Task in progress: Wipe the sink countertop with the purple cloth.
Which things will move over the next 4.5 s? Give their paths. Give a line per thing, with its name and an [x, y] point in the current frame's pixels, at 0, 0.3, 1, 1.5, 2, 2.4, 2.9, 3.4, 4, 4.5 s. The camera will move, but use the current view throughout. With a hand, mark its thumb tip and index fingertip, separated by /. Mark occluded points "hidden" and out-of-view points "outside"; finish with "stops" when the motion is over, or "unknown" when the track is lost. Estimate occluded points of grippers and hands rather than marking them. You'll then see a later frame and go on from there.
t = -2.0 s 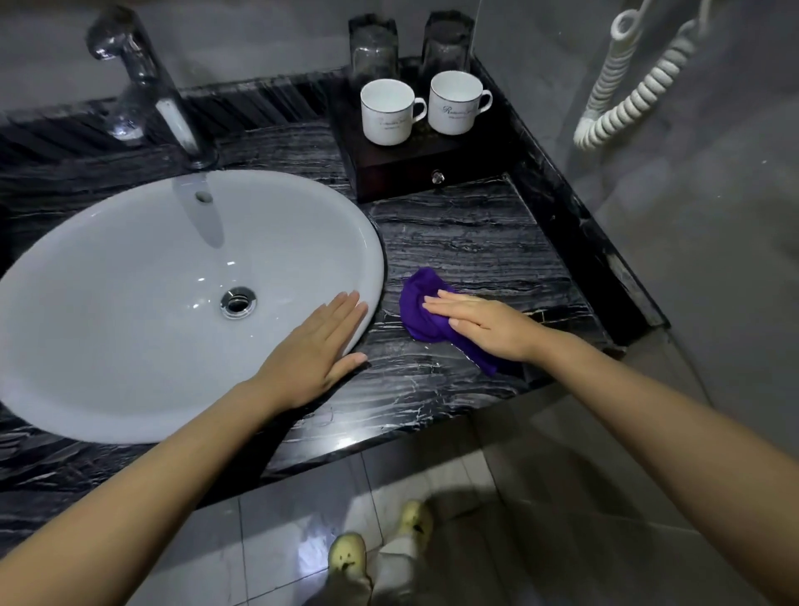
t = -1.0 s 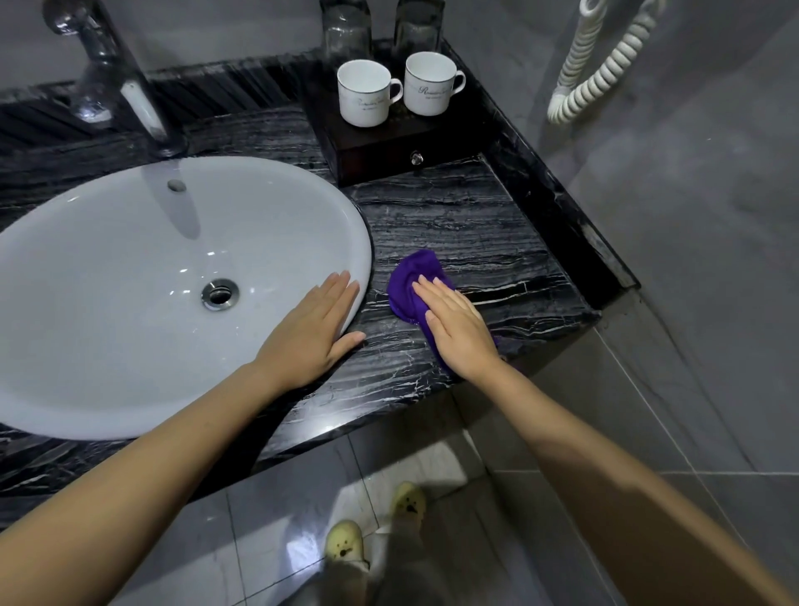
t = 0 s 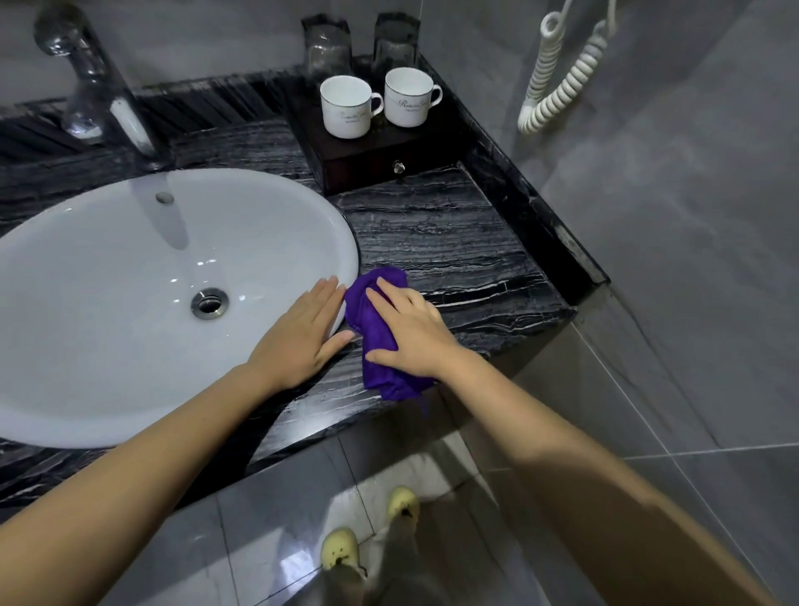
purple cloth: [380, 327] [372, 344] [475, 275] [496, 281] [420, 314] [354, 329] [381, 345] [450, 305] [488, 256] [515, 283]
left hand: [353, 332]/[338, 285] [353, 331]/[338, 286] [371, 319]/[349, 275] [370, 319]/[350, 276] [366, 321]/[343, 279] [304, 354]/[283, 310] [308, 353]/[289, 311] [390, 320]/[368, 271] [471, 262]/[462, 248] [482, 276]/[495, 265]
right hand: [367, 350]/[372, 285] [363, 351]/[358, 318] [475, 278]/[470, 260] [498, 292]/[493, 260] [410, 335]/[418, 306] [330, 358]/[347, 319] [397, 378]/[374, 341] [449, 296]/[437, 256] [514, 253]/[513, 229] [545, 307]/[533, 290]

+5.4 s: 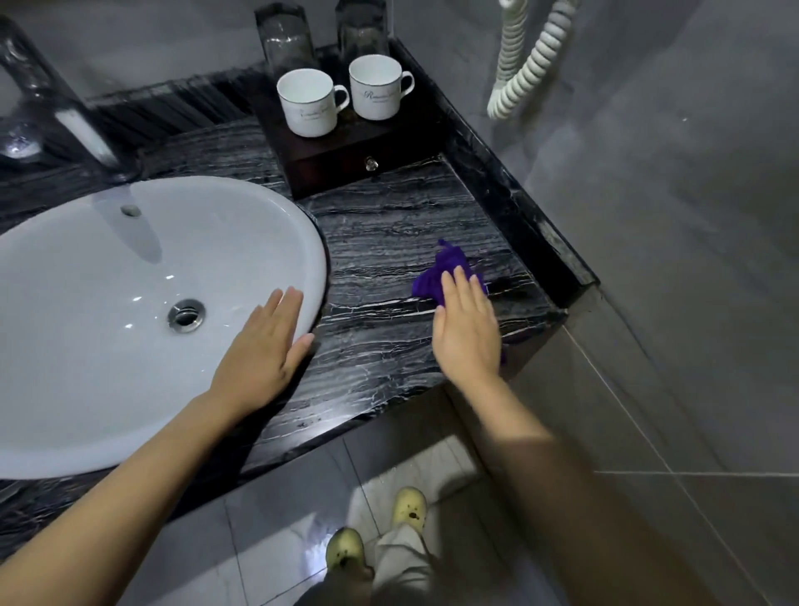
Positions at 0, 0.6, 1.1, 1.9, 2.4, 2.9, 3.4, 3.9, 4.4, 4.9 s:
purple cloth: [444, 282] [335, 326] [250, 421] [174, 463] [46, 511] outside outside outside outside outside
left hand: [311, 337]/[297, 291] [246, 392]/[231, 343] [168, 422]/[153, 389] outside outside outside outside outside outside outside
right hand: [441, 305]/[447, 273] [315, 357]/[330, 311] [225, 466]/[266, 371] [157, 548]/[194, 460] [29, 605]/[65, 509] outside outside outside outside outside

